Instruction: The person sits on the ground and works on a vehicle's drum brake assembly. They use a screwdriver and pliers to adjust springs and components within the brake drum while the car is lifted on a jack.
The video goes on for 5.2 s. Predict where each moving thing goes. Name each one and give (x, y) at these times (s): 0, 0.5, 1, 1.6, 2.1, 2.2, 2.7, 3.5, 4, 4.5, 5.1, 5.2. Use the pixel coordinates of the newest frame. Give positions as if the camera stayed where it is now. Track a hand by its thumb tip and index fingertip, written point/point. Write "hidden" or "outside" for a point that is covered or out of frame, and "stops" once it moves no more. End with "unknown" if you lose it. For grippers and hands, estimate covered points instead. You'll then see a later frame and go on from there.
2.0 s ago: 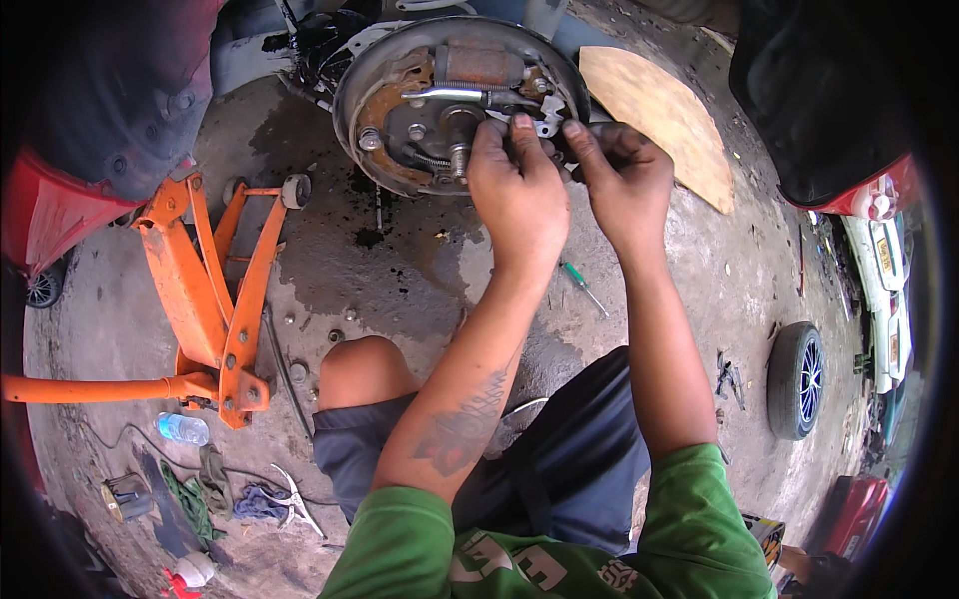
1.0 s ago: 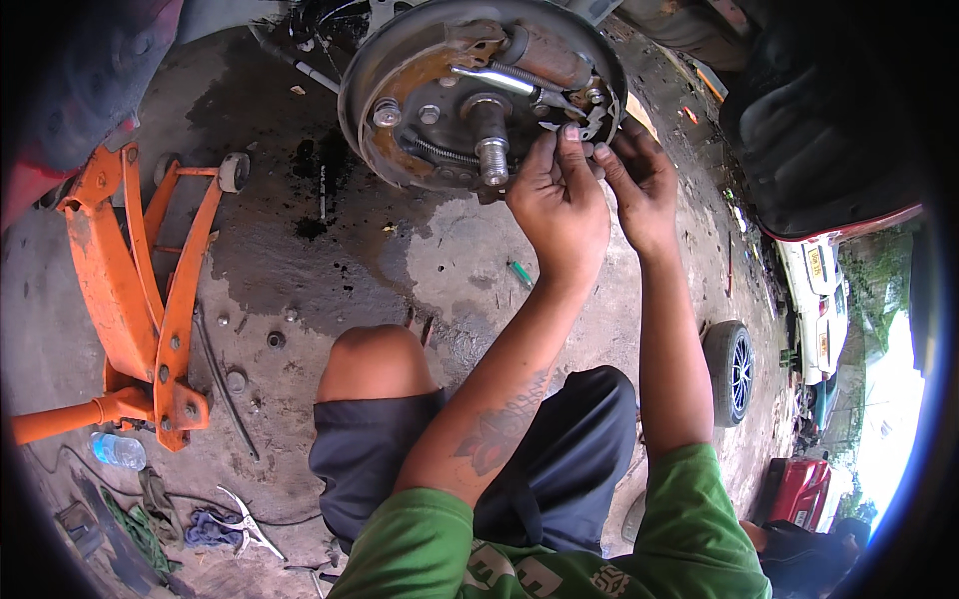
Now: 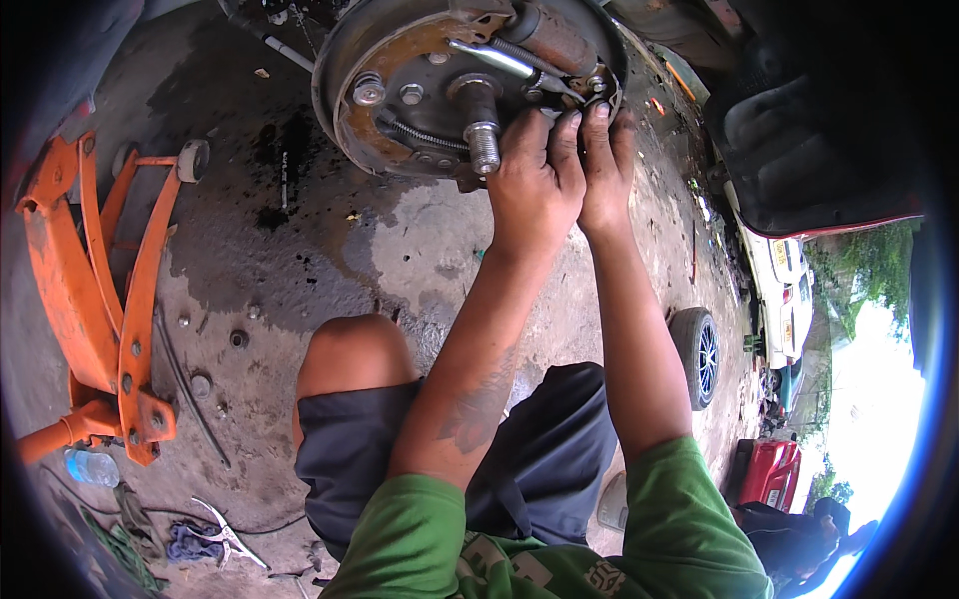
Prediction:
flat metal brake adjuster lever: (587, 105) (593, 110) (579, 105) (561, 100) (566, 101) (567, 99) (560, 102) (540, 111) (531, 100) (524, 97) (547, 115) (549, 118)
left hand: (570, 118)/(567, 119) (580, 139)/(581, 131) (583, 150)/(570, 125) (561, 129)/(562, 136) (554, 118)/(555, 123) (557, 116)/(556, 118) (552, 111)/(557, 116) (535, 109)/(533, 107) (538, 105)/(532, 105) (532, 96)/(527, 99) (534, 120)/(531, 114) (537, 122)/(532, 118)
right hand: (597, 105)/(587, 102) (602, 115)/(632, 87) (582, 140)/(583, 106) (576, 154)/(582, 119) (573, 121)/(592, 90) (571, 118)/(587, 90) (578, 107)/(577, 96) (541, 126)/(545, 104) (531, 110)/(533, 95) (520, 115)/(521, 101) (552, 132)/(577, 119) (566, 142)/(613, 133)

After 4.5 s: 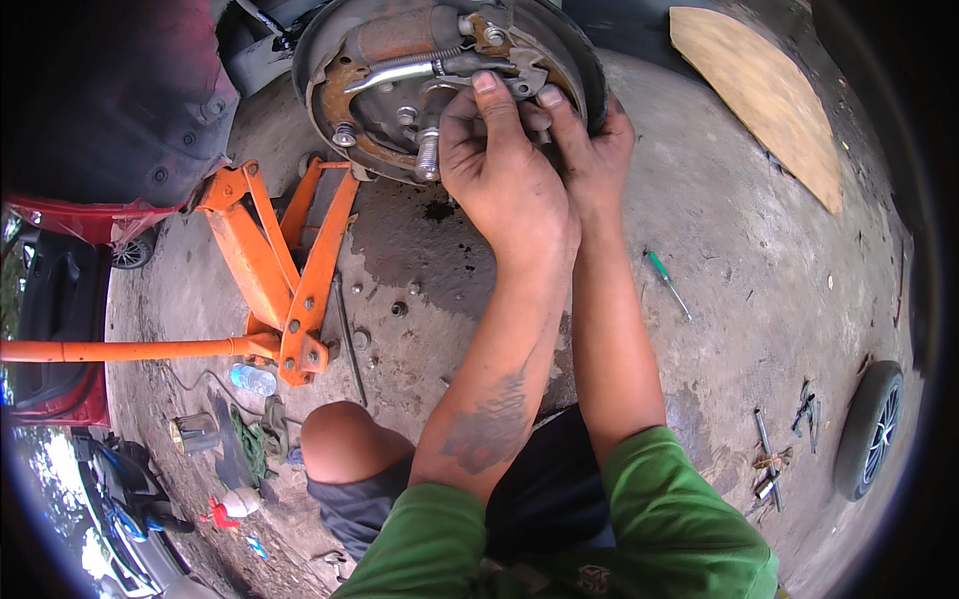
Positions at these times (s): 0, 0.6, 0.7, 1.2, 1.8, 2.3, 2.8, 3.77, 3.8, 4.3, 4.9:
flat metal brake adjuster lever: (517, 78) (546, 88) (549, 92) (559, 86) (530, 75) (537, 82) (544, 79) (537, 83) (535, 83) (534, 72) (529, 74)
green-handled flat screwdriver: (667, 282) (667, 282) (667, 282) (667, 282) (667, 282) (637, 278) (667, 290) (413, 364) (416, 358) (467, 291) (543, 223)
left hand: (483, 81)/(503, 81) (523, 101)/(536, 93) (527, 102)/(540, 96) (536, 108)/(535, 92) (504, 88)/(518, 64) (509, 89)/(532, 77) (517, 87)/(534, 71) (509, 92)/(528, 82) (509, 93)/(528, 82) (511, 82)/(528, 69) (509, 81)/(524, 74)
right hand: (535, 96)/(551, 78) (573, 106)/(630, 79) (581, 114)/(650, 83) (571, 175)/(603, 103) (701, 250)/(708, 240) (652, 300)/(660, 280) (765, 323)/(778, 302) (600, 243)/(627, 230) (602, 238)/(628, 221) (613, 197)/(637, 165) (626, 197)/(620, 171)

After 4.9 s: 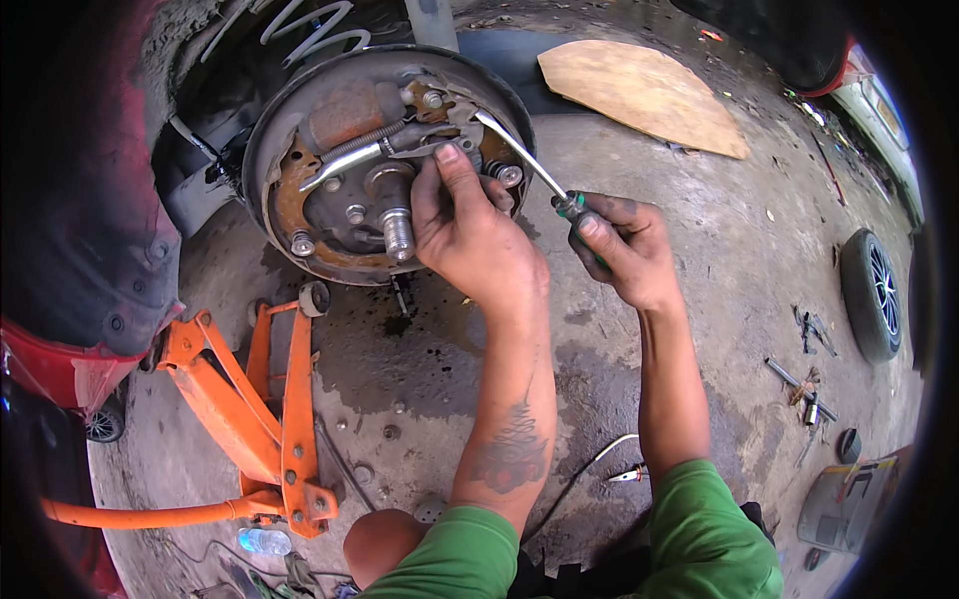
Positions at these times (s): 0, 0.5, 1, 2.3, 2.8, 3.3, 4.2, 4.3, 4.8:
green-handled flat screwdriver: (562, 196) (572, 197) (573, 202) (576, 192) (568, 213) (573, 206) (577, 222) (571, 218) (565, 221)
left hand: (444, 150)/(454, 141) (445, 148)/(456, 142) (436, 144)/(457, 141) (441, 152)/(454, 139) (449, 156)/(466, 149) (452, 155)/(460, 143) (496, 171)/(478, 143) stops
right hand: (576, 221)/(560, 204) (582, 236)/(578, 202) (578, 246)/(592, 195) (584, 228)/(587, 188) (575, 248)/(596, 193) (584, 244)/(596, 211) (590, 253)/(613, 213) (587, 249)/(610, 206) (585, 268)/(610, 220)

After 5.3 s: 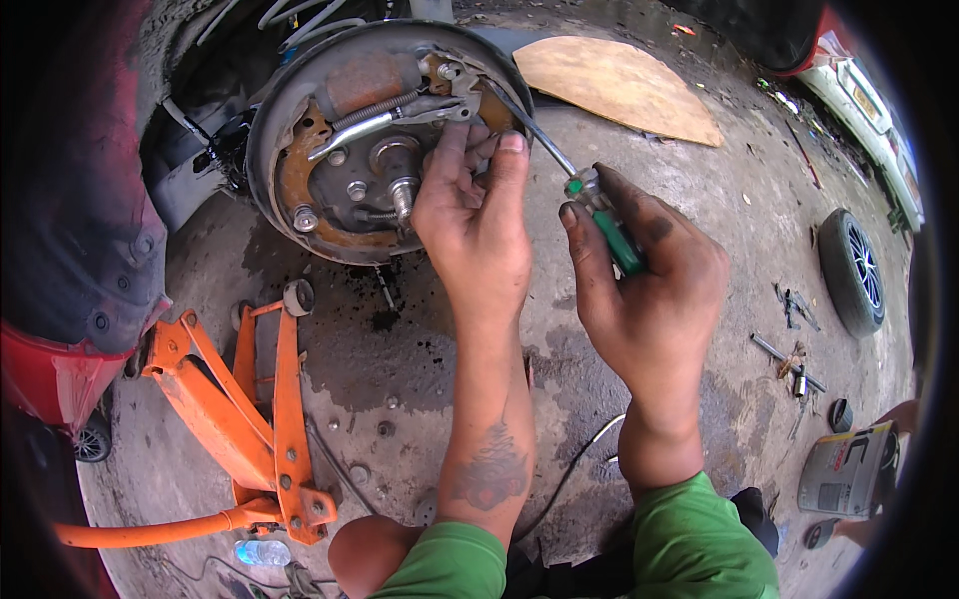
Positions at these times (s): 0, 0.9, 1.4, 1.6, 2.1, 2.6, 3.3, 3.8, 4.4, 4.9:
flat metal brake adjuster lever: (460, 109) (470, 106) (466, 106) (464, 107) (469, 124) (419, 114) (459, 107) stops
green-handled flat screwdriver: (574, 177) (572, 172) (589, 185) (577, 184) (562, 168) (665, 330) (691, 351) (682, 306) (618, 195) (575, 176)
left hand: (511, 140)/(490, 123) (503, 142)/(473, 117) (507, 148)/(463, 121) (492, 139)/(456, 115) (424, 129)/(429, 116) (413, 128)/(415, 120) (457, 119)/(463, 110) (495, 80)/(464, 103) (446, 118)/(457, 107) (446, 117)/(465, 106)
right hand: (582, 222)/(606, 181) (576, 218)/(584, 177) (592, 226)/(604, 193) (579, 221)/(593, 187) (573, 214)/(583, 191) (680, 339)/(689, 346) (694, 363)/(705, 364) (687, 314)/(697, 324) (632, 240)/(612, 175) (588, 227)/(579, 150)

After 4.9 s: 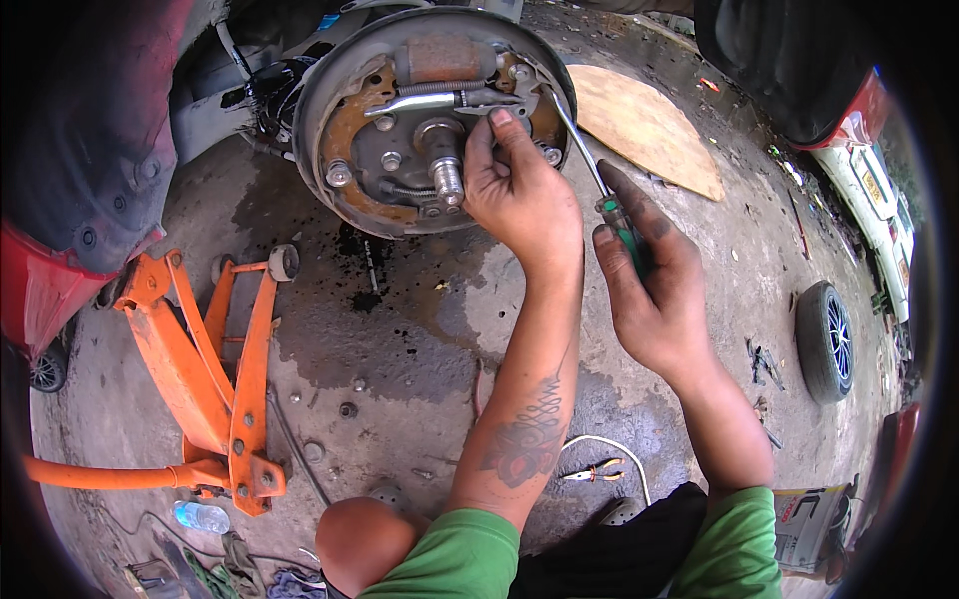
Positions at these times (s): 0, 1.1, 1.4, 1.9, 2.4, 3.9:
green-handled flat screwdriver: (604, 195) (636, 242) (633, 340) (627, 352) (635, 364) hidden
small grey coil spring with hooks: (453, 464) (453, 464) (453, 464) (453, 464) (453, 464) (422, 471)
left hand: (497, 113)/(514, 108) (493, 113)/(499, 107) (493, 122)/(498, 114) (547, 167)/(551, 166) (676, 284)/(665, 276) (462, 460)/(464, 454)
right hand: (605, 243)/(612, 173) (635, 268)/(640, 229) (638, 355)/(639, 344) (622, 366)/(629, 349) (630, 354)/(628, 330) (608, 367)/(613, 362)

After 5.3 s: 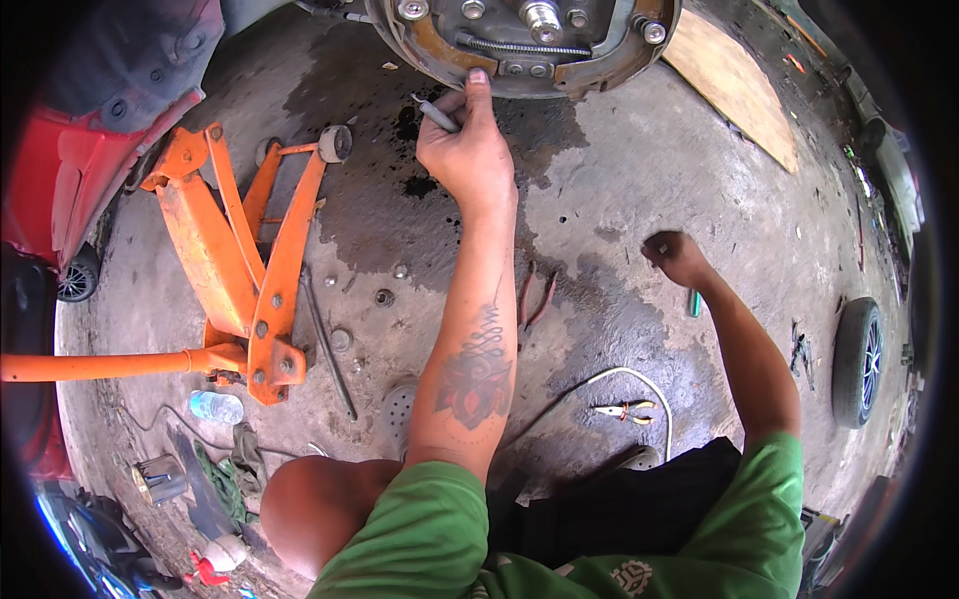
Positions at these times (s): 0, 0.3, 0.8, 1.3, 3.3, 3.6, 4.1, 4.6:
small grey coil spring with hooks: (437, 115) (448, 102) (445, 97) (447, 96) (485, 320) stops
small dark metal clip: hidden hidden hidden hidden (469, 291) (453, 209) (517, 119) (505, 104)
left hand: (473, 77)/(472, 91) (474, 74)/(480, 98) (475, 75)/(483, 106) (482, 73)/(489, 106) (354, 290)/(348, 290) (443, 218)/(434, 215) (494, 138)/(489, 133) (492, 108)/(491, 106)
right hand: (644, 248)/(649, 244) (585, 90)/(573, 116) (588, 74)/(573, 115) (579, 72)/(571, 121) (471, 303)/(475, 295) (457, 203)/(451, 218) (531, 97)/(521, 101) (520, 91)/(516, 103)

